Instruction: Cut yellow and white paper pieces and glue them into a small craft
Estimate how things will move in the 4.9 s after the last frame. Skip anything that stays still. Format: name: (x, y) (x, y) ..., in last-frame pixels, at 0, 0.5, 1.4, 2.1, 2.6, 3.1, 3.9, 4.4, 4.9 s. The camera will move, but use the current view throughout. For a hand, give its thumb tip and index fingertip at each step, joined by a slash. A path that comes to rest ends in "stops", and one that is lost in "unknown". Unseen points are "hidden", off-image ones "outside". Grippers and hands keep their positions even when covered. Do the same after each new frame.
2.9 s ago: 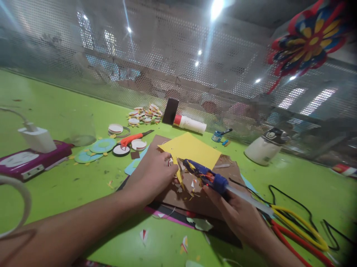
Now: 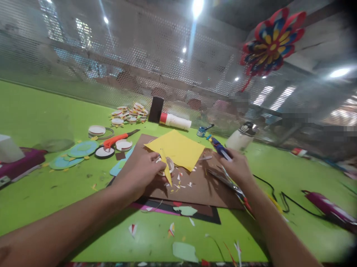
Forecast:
blue hot glue gun: (220, 148) (217, 156) (219, 161) stops
yellow and white paper craft piece: (166, 166) (168, 167) (169, 170) stops
right hand: (215, 153)/(217, 152) (218, 156)/(218, 152) (172, 166)/(170, 167) (171, 167)/(175, 169) (175, 163)/(175, 167) (177, 162)/(177, 166) (177, 164)/(172, 161) (179, 167)/(177, 169) (178, 168)/(175, 170)

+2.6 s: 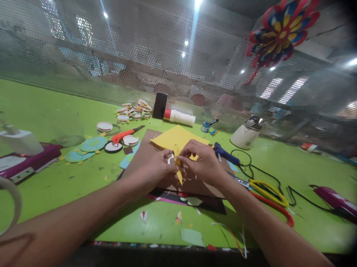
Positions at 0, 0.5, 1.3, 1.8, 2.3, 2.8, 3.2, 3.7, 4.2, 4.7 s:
left hand: (182, 171)/(182, 159) (180, 170)/(181, 156) (182, 168)/(184, 155) (181, 167)/(181, 156) (181, 171)/(181, 159) (185, 171)/(187, 155) (186, 168)/(188, 156) (185, 166)/(188, 156) (184, 166)/(187, 156) (188, 166)/(188, 155)
right hand: (180, 156)/(181, 160) (182, 156)/(183, 159) (182, 157)/(178, 155) (185, 160)/(183, 162) (184, 162)/(181, 163) (185, 161)/(184, 164) (188, 156)/(188, 157) (186, 156)/(185, 150) (183, 160)/(182, 152) (182, 162)/(182, 153)

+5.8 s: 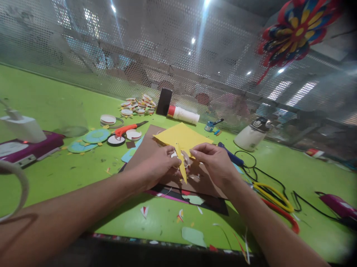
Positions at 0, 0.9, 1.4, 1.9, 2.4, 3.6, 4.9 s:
right hand: (190, 152)/(193, 153) (186, 153)/(187, 154) (186, 153)/(187, 155) (186, 153)/(187, 156) (186, 154)/(186, 156) (185, 159)/(186, 162) (188, 162)/(184, 163)

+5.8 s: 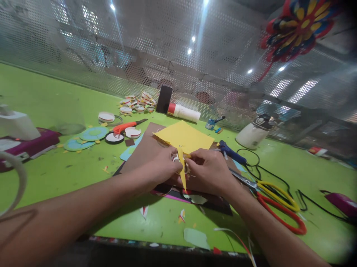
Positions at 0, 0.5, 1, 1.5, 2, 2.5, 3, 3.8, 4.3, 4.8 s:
yellow and white paper craft piece: (181, 162) (180, 160) (181, 159) (182, 157) (181, 156) (182, 159) (183, 153) (183, 154) (181, 157) (181, 158)
left hand: (186, 170)/(191, 157) (184, 164)/(185, 154) (184, 161)/(183, 152) (185, 161)/(190, 148) (184, 159)/(186, 145) (187, 163)/(187, 146) (187, 160)/(190, 149) (187, 158)/(188, 148) (187, 166)/(189, 149) (190, 165)/(191, 151)
right hand: (189, 159)/(190, 168) (190, 156)/(183, 154) (191, 155)/(183, 152) (193, 156)/(183, 150) (193, 152)/(188, 144) (200, 142)/(198, 152) (202, 140)/(195, 143) (206, 143)/(197, 143) (186, 160)/(186, 156) (187, 158)/(187, 160)

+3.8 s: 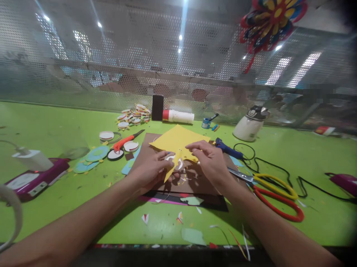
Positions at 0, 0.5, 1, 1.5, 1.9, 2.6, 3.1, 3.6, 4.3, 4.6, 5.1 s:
blue hot glue gun: (226, 149) (226, 149) (226, 149) (226, 149) (223, 148) (229, 139) (239, 127) (202, 156) (200, 157) stops
left hand: (178, 166)/(180, 155) (179, 173)/(180, 156) (181, 171)/(182, 158) (178, 170)/(183, 158) (175, 166)/(177, 158) stops
right hand: (194, 149)/(186, 150) (179, 166)/(179, 163) (180, 164)/(180, 167) (213, 132)/(212, 137) (225, 148)/(225, 144) (228, 146)/(230, 140) (235, 130)/(230, 133) (201, 162)/(197, 162) (199, 162)/(198, 163) (200, 163)/(199, 166) (199, 163)/(197, 163)

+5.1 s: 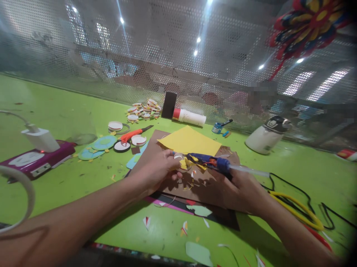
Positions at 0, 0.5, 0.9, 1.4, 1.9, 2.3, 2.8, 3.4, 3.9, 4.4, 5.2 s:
blue hot glue gun: (214, 163) (215, 162) (215, 163) (215, 163) (230, 150) (237, 154) (238, 156) (241, 161) stops
yellow and white paper craft piece: (184, 162) (184, 162) (184, 162) (184, 162) (185, 161) (186, 160) (187, 162) (185, 164) (186, 165) (187, 165) (189, 173)
left hand: (184, 166)/(185, 159) (184, 167)/(185, 160) (185, 166)/(184, 160) (185, 166)/(185, 160) (184, 167)/(185, 160) (186, 166)/(185, 158) (191, 168)/(188, 156) (200, 170)/(189, 159) (199, 171)/(191, 161) (194, 170)/(189, 159) (190, 178)/(194, 166)
right hand: (212, 170)/(209, 168) (214, 169)/(212, 171) (214, 169)/(214, 172) (214, 169)/(213, 173) (227, 157)/(228, 163) (236, 158)/(237, 153) (221, 153)/(217, 155) (195, 165)/(195, 167) (196, 166)/(196, 169) (198, 164)/(200, 167) (202, 164)/(191, 153)

